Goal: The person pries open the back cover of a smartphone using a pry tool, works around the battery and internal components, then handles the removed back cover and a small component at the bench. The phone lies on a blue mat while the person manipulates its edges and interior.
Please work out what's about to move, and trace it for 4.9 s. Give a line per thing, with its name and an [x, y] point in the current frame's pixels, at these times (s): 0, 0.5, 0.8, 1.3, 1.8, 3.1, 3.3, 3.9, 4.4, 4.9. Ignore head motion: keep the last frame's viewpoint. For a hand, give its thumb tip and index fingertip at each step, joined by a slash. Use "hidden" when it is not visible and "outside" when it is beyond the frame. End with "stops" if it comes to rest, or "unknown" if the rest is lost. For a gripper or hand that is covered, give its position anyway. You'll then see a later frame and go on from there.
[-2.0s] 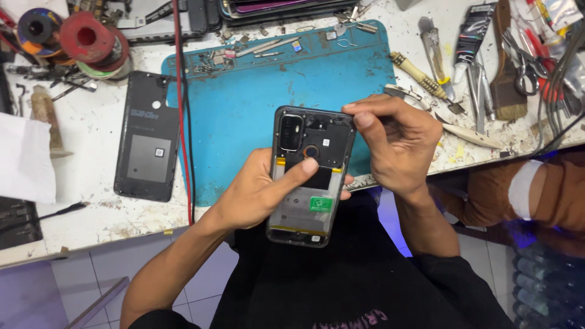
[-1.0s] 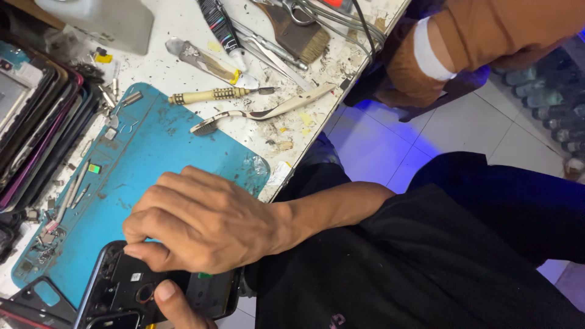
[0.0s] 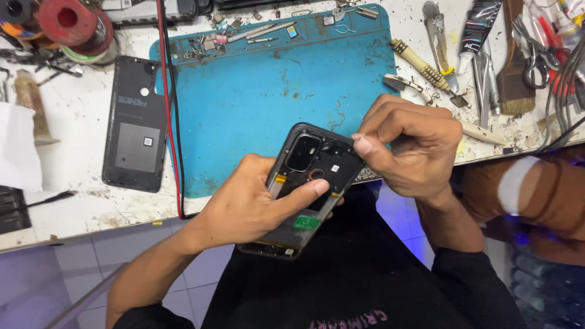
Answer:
black smartphone with exposed battery: [303, 192] [298, 191] [299, 192] [297, 191] [298, 192] [296, 195] [290, 193] [293, 195] [296, 196] [295, 189]
left hand: [323, 190]/[332, 183] [325, 186]/[327, 193] [328, 189]/[327, 196] [323, 187]/[322, 195] [325, 186]/[321, 194] [321, 190]/[319, 193] [312, 194]/[314, 196] [317, 192]/[319, 197] [318, 192]/[322, 199] [314, 182]/[309, 193]
right hand: [358, 139]/[368, 146] [356, 140]/[363, 140] [364, 145]/[373, 147] [353, 142]/[362, 146] [350, 141]/[362, 146] [353, 146]/[359, 147] [362, 157]/[357, 148] [357, 150]/[358, 147] [357, 146]/[358, 146] [355, 138]/[357, 134]

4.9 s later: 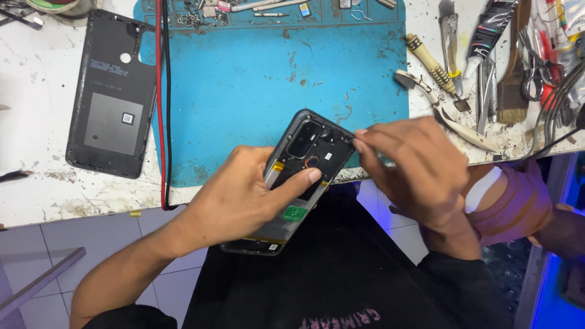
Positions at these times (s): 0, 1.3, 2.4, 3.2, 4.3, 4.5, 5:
black smartphone with exposed battery: [292, 183] [300, 194] [308, 203] [294, 211] [285, 194] [291, 190] [268, 94]
left hand: [313, 176]/[304, 187] [329, 193]/[323, 195] [331, 201]/[319, 206] [326, 214]/[303, 218] [314, 193]/[320, 188] [308, 193]/[307, 192] [115, 151]/[240, 69]
right hand: [359, 134]/[364, 130] [360, 149]/[376, 152] [343, 142]/[354, 146] [340, 157]/[340, 148] [366, 167]/[357, 137] [368, 155]/[365, 127] [337, 135]/[374, 52]

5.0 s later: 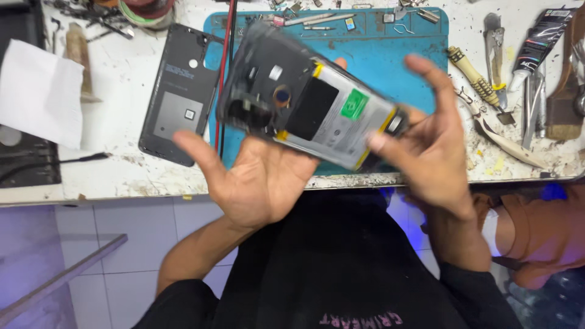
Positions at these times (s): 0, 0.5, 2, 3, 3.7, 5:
black smartphone with exposed battery: [311, 99] [322, 134] [281, 109] [303, 107] [319, 120] [320, 124]
left hand: [177, 141]/[288, 75] [341, 181]/[356, 153] [333, 144]/[339, 120] [344, 145]/[350, 126] [350, 161]/[354, 142] [348, 166]/[352, 146]
right hand: [373, 140]/[415, 63] [358, 100]/[390, 29] [356, 148]/[362, 154] [366, 133]/[376, 119] [371, 141]/[373, 128] [367, 139]/[364, 124]

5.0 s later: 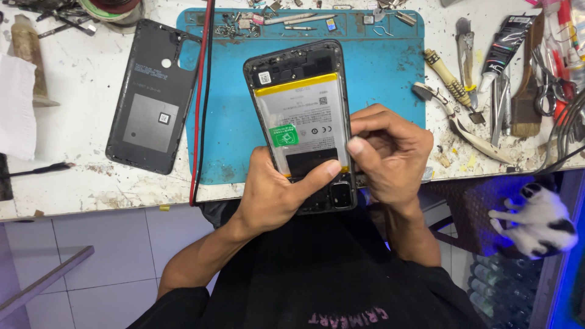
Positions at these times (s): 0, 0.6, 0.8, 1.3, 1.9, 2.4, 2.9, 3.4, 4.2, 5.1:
black smartphone with exposed battery: [303, 126] [282, 115] [276, 126] [280, 148] [293, 157] [305, 162] [302, 156] [310, 162] [302, 161] [316, 179]
left hand: [333, 168]/[335, 148] [325, 156]/[330, 133] [328, 162]/[325, 138] [298, 145]/[303, 125] [312, 151]/[319, 135] [324, 151]/[328, 138] [322, 151]/[329, 137] [331, 156]/[335, 145] [324, 156]/[335, 137] [331, 165]/[350, 144]
right hand: [350, 139]/[347, 125] [362, 138]/[351, 123] [345, 142]/[340, 126] [340, 159]/[343, 146] [336, 145]/[339, 138] [342, 139]/[345, 131] [345, 141]/[349, 133] [351, 135]/[350, 119] [348, 162]/[350, 125] [373, 146]/[372, 124]

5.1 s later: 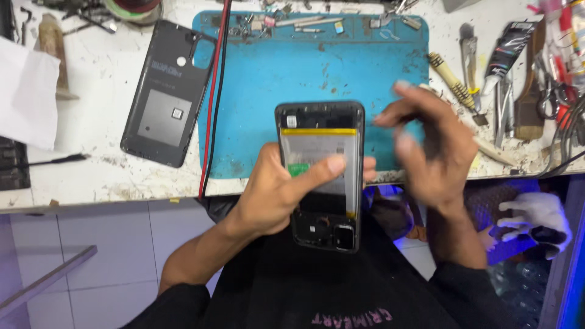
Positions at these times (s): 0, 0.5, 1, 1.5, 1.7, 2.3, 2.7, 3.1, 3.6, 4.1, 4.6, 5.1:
black smartphone with exposed battery: [322, 175] [329, 186] [324, 190] [323, 191] [321, 191] [320, 194] [318, 195] [320, 195] [316, 195] [318, 200] stops
left hand: [338, 162]/[356, 142] [350, 183]/[361, 164] [341, 169]/[355, 163] [339, 171]/[353, 169] [343, 171]/[355, 171] [344, 176]/[354, 176] [338, 176]/[351, 177] [340, 177]/[351, 180] [340, 178]/[348, 179] [345, 186]/[352, 183] [345, 184]/[348, 188] [346, 185]/[341, 194]
right hand: [378, 145]/[377, 123] [382, 139]/[383, 137] [378, 135]/[386, 140] [384, 145]/[384, 142] [383, 145]/[387, 142] [381, 152]/[381, 149] [387, 160]/[383, 150] [387, 152]/[383, 147] [383, 158]/[378, 150] [374, 160]/[371, 150] [372, 157]/[368, 149] [369, 154]/[369, 147]

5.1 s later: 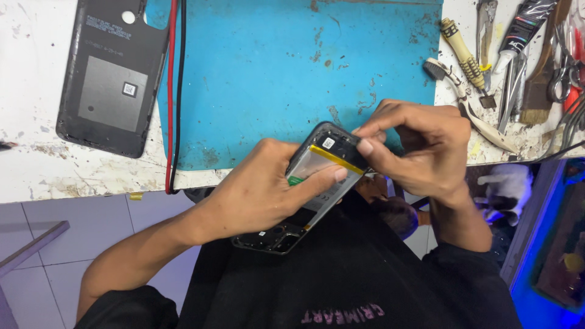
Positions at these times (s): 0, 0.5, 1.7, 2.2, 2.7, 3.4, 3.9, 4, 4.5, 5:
black smartphone with exposed battery: [303, 189] [308, 191] [305, 194] [305, 201] [306, 201] [307, 204] [310, 197] [309, 197] [310, 197] [299, 193]
left hand: [337, 174]/[330, 181] [348, 179]/[340, 184] [341, 185]/[331, 190] [348, 193]/[324, 201] [349, 192]/[327, 196] [350, 195]/[321, 203] [354, 189]/[329, 192] [350, 189]/[322, 194] [351, 190]/[323, 197] [344, 184]/[329, 182]
right hand: [363, 139]/[363, 130] [362, 139]/[370, 135] [360, 147]/[358, 131] [361, 155]/[352, 138] [349, 151]/[343, 136] [362, 154]/[354, 139] [355, 137]/[353, 132] [359, 134]/[353, 131] [370, 119]/[370, 124] [349, 144]/[346, 137]

